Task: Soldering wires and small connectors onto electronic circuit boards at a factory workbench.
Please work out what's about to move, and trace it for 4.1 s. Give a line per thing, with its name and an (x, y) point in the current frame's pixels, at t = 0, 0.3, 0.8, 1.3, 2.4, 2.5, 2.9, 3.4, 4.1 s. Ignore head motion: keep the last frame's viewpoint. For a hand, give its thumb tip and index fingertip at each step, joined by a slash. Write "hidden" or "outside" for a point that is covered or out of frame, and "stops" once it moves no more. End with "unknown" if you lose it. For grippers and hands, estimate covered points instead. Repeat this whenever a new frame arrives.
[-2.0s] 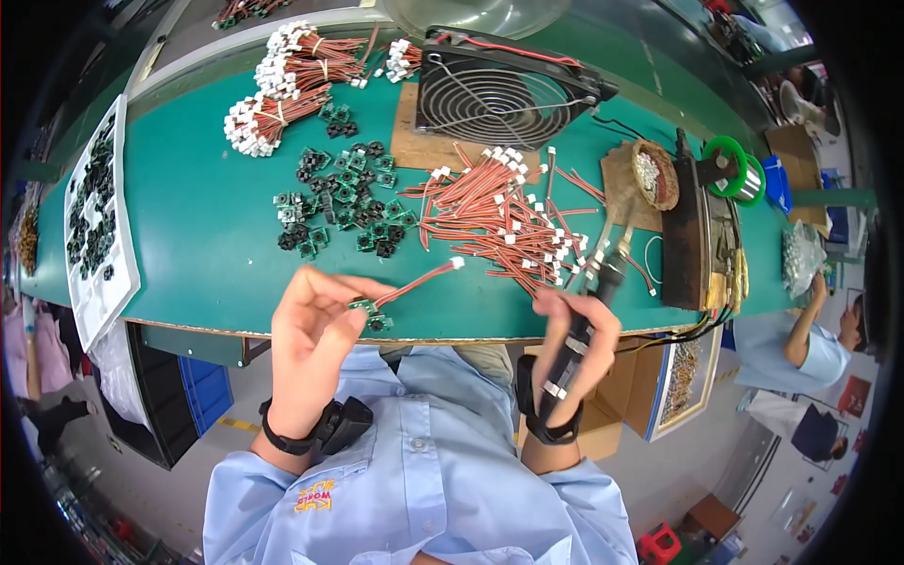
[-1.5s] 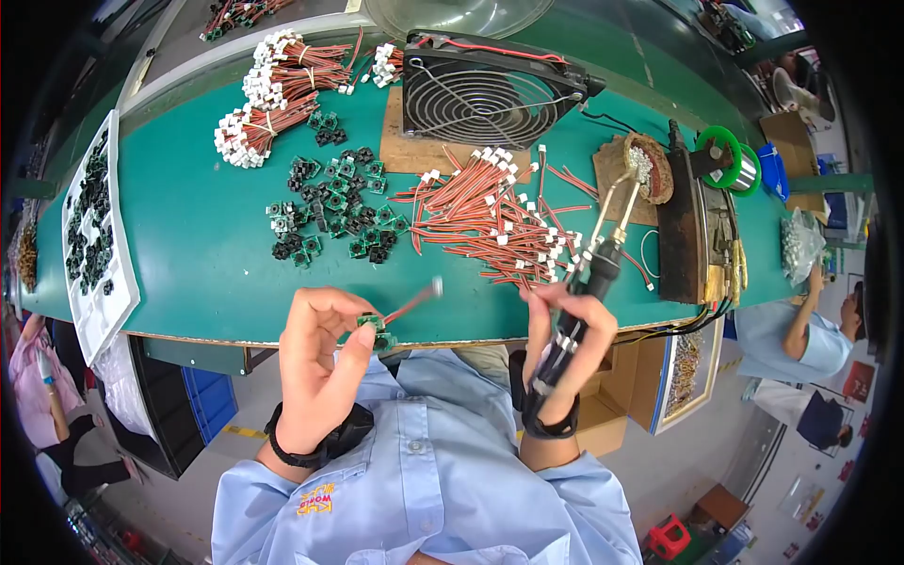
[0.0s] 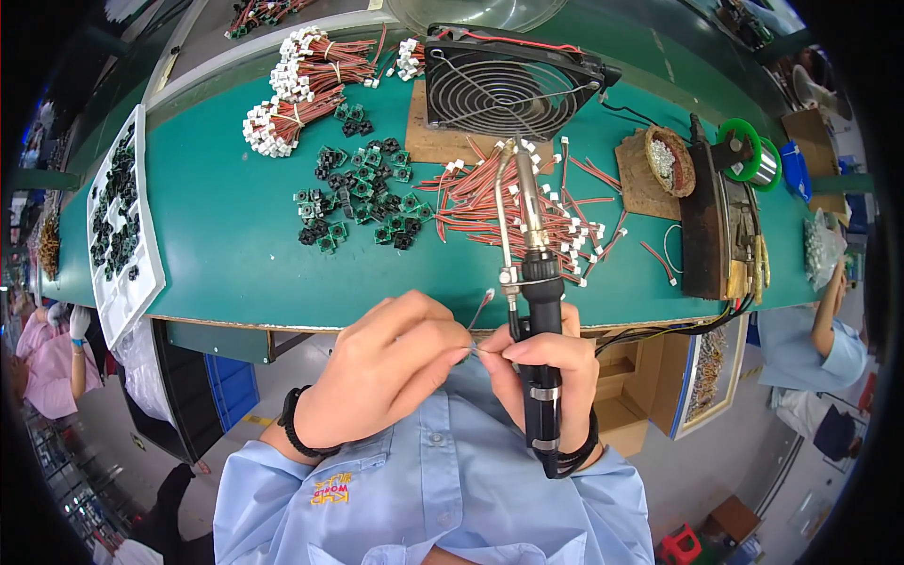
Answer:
black soldering iron: (544, 299) (564, 292) (535, 291) (526, 294) (518, 296) (518, 296) (520, 295) (520, 294) (550, 365)
green circuit board with wire: hidden (450, 330) (438, 333) (440, 340) (439, 344) (440, 344) (441, 346) (439, 347) (403, 276)
red wire with white connector: (480, 347) (497, 351) (477, 364) (478, 370) (482, 369) (482, 369) (483, 366) (481, 363) (464, 261)
left hand: (450, 353)/(458, 337) (437, 331)/(441, 302) (425, 328)/(442, 306) (421, 330)/(440, 307) (422, 337)/(435, 310) (422, 337)/(435, 310) (423, 341)/(435, 314) (427, 341)/(444, 319) (395, 276)/(391, 267)
right hand: (486, 353)/(519, 350) (492, 357)/(545, 336) (465, 367)/(515, 345) (458, 376)/(507, 352) (460, 372)/(505, 351) (461, 372)/(505, 350) (459, 375)/(500, 348) (465, 373)/(508, 343) (514, 423)/(559, 375)

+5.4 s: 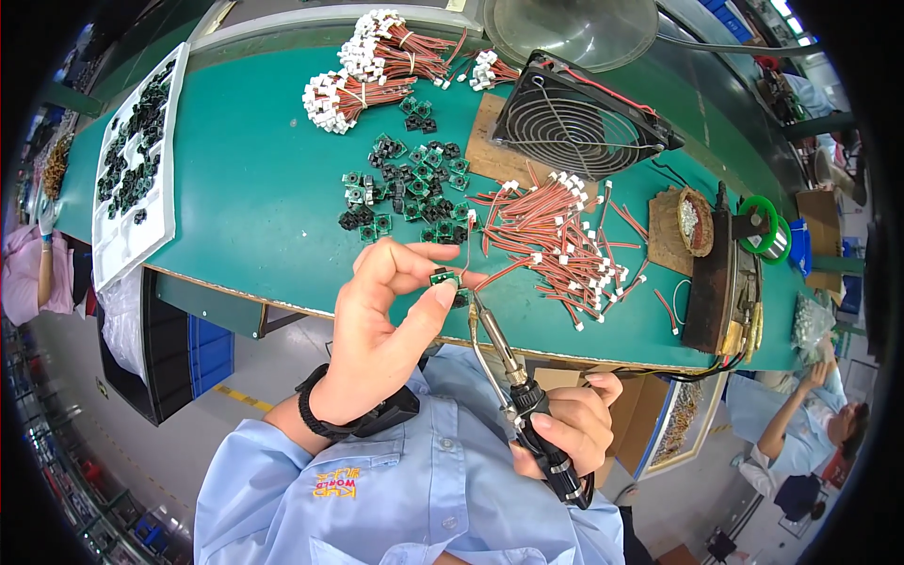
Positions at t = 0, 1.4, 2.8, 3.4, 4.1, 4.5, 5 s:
black soldering iron: (530, 403) (593, 309) (592, 323) (586, 305) (554, 285) (547, 330) (579, 310)
green circuit board with wire: (451, 285) (248, 219) (255, 203) stops
red wire with white connector: (503, 271) (288, 190) (277, 170) stops
small green circuit board: hidden hidden hidden hidden hidden (444, 314) (487, 355)
left hand: (448, 288)/(428, 283) (235, 221)/(236, 210) (418, 244)/(406, 230) (401, 271)/(400, 251) (443, 301)/(456, 271) (483, 312)/(487, 293) (476, 340)/(499, 330)
right hand: (506, 439)/(527, 421) (565, 320)/(574, 311) (528, 351)/(565, 355) (541, 325)/(571, 336) (502, 326)/(530, 336) (507, 346)/(553, 354) (503, 359)/(559, 357)

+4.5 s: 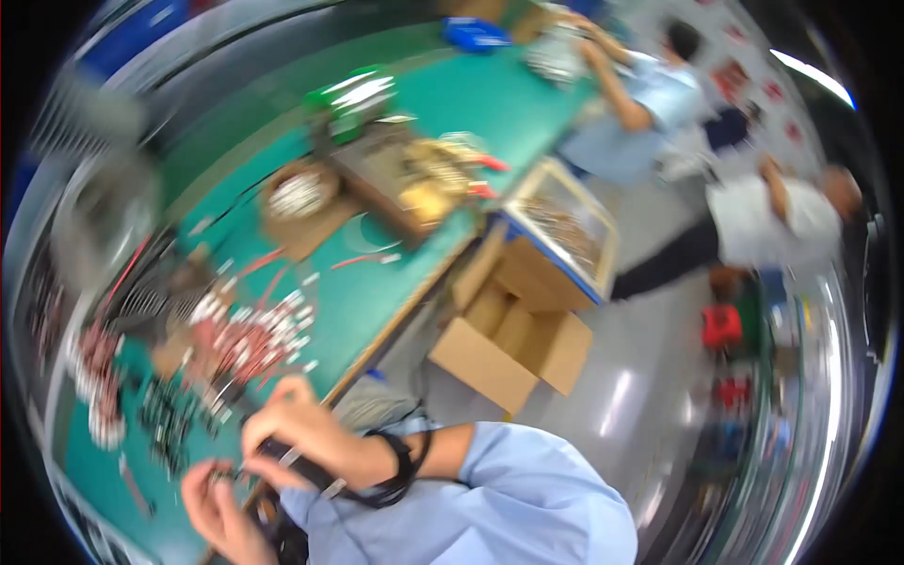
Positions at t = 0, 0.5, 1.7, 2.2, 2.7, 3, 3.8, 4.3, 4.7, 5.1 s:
black soldering iron: (251, 431) (247, 401) (245, 404) (246, 407) (246, 406) (244, 417) (327, 456) (330, 461) stops
small green circuit board: (222, 477) (260, 472) (263, 475) (264, 478) (269, 480) (271, 481) (231, 458) stops
red wire with white connector: hidden (270, 457) (265, 464) (267, 466) (271, 463) (267, 473) (226, 420) stops
left hand: (235, 453)/(230, 439) (243, 473)/(252, 451) (251, 479)/(256, 454) (256, 481)/(255, 457) (261, 484)/(260, 464) (266, 487)/(262, 469) (232, 460)/(222, 460) (233, 458)/(223, 461) unknown
right hand: (255, 459)/(258, 445) (268, 464)/(256, 446) (267, 473)/(254, 451) (272, 474)/(254, 457) (274, 475)/(263, 451) (276, 468)/(255, 458) (354, 493)/(327, 467) (358, 490)/(333, 476) stops

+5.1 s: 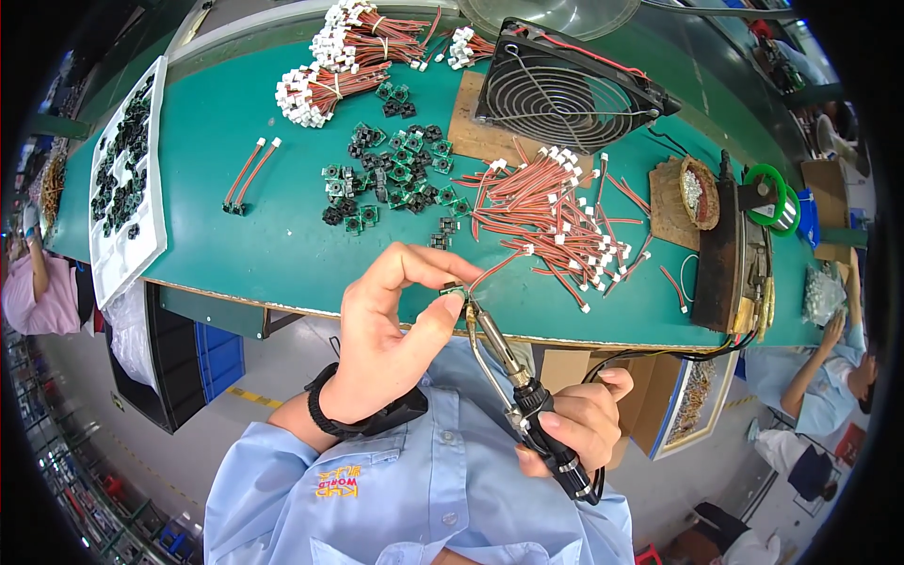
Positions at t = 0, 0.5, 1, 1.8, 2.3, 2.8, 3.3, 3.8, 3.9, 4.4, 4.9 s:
black soldering iron: (534, 403) (541, 410) (581, 402) (535, 405) (683, 342) (625, 301) (615, 296) (672, 338) (685, 345) (633, 338) (587, 305)
small green circuit board: (455, 297) (457, 301) (455, 303) (455, 300) (449, 309) (405, 306) (461, 328) (477, 347) stops
red wire with white connector: (499, 264) (502, 267) (507, 273) (501, 267) (510, 288) (468, 284) (530, 301) (556, 360) (557, 361) (531, 312) (526, 329)
red wire with white connector: hidden hidden hidden hidden hidden hidden hidden (625, 319) (633, 326) (567, 372) (531, 375)
left hand: (456, 299)/(443, 289) (450, 298)/(440, 291) (447, 295)/(439, 287) (453, 300)/(440, 289) (442, 297)/(438, 291) (398, 297)/(398, 293) (440, 335)/(439, 318) (461, 371)/(474, 377) (463, 370)/(476, 375) (462, 349)/(465, 316) (463, 334)/(471, 314)
right hand: (510, 440)/(532, 421) (520, 447)/(544, 426) (545, 447)/(595, 412) (518, 443)/(542, 415) (659, 354)/(692, 333) (597, 302)/(617, 286) (578, 297)/(588, 292) (618, 329)/(657, 339) (617, 337)/(662, 352) (550, 369)/(610, 372) (515, 375)/(571, 347)

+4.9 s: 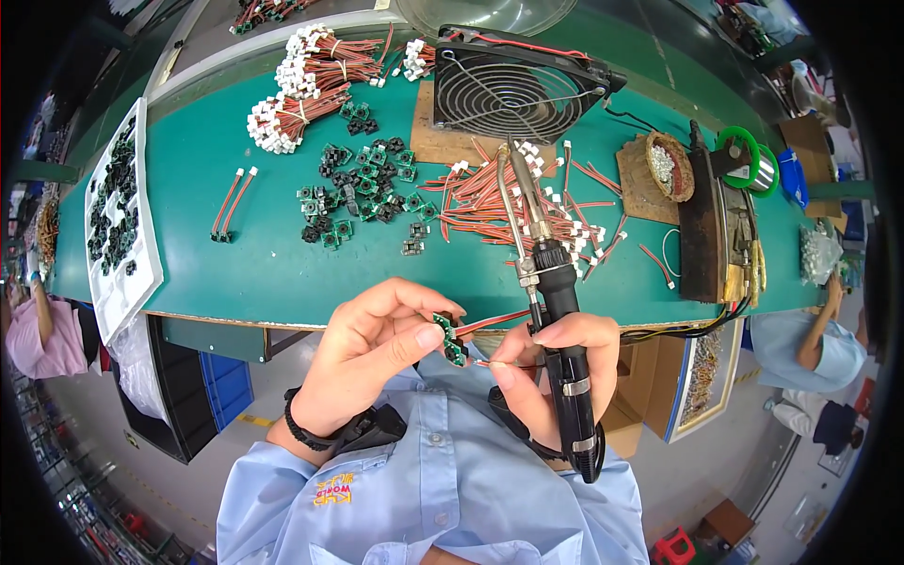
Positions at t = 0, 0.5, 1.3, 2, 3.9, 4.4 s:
black soldering iron: (557, 290) (542, 293) (577, 289) (545, 294) (523, 290) (526, 288)
small green circuit board: (451, 339) (449, 341) (423, 327) hidden (441, 337) (442, 337)
red wire with white connector: (497, 319) (495, 326) (453, 282) (457, 327) (491, 322) (494, 322)
red wire with white connector: (508, 364) (495, 369) (515, 350) (496, 352) (480, 370) (485, 369)
left hand: (434, 329)/(443, 311) (436, 328)/(463, 313) (423, 334)/(428, 297) (448, 357)/(459, 336) (420, 326)/(447, 302) (422, 329)/(447, 302)
right hand: (495, 366)/(543, 332) (475, 371)/(518, 344) (497, 354)/(546, 333) (479, 354)/(519, 333) (469, 376)/(502, 337) (465, 372)/(515, 337)

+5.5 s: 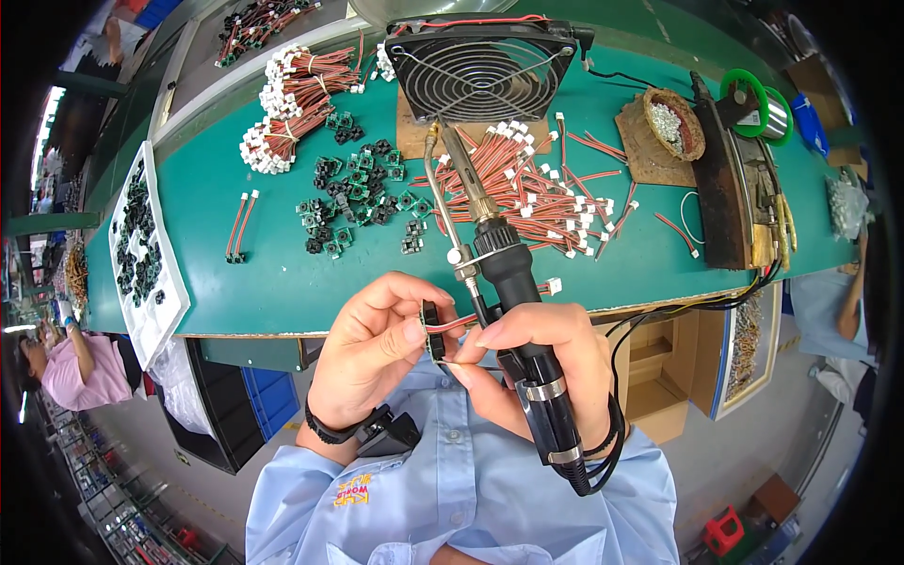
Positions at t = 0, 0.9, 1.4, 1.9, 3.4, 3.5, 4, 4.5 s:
black soldering iron: (508, 275) (543, 263) (484, 284) (539, 286) (534, 272) stops
red wire with white connector: (477, 366) (477, 330) (476, 338) (474, 346) (486, 372) (486, 373) stops
left hand: (407, 327)/(437, 294) (426, 343)/(431, 322) (439, 350)/(442, 344) (453, 350)/(457, 340) (404, 334)/(453, 302) (410, 333)/(459, 301) (415, 329)/(453, 291) (408, 328)/(458, 302)
right hand: (459, 369)/(498, 329) (489, 351)/(512, 310) (493, 345)/(478, 325) (480, 346)/(516, 330) (458, 375)/(512, 345) (456, 375)/(511, 345) stops

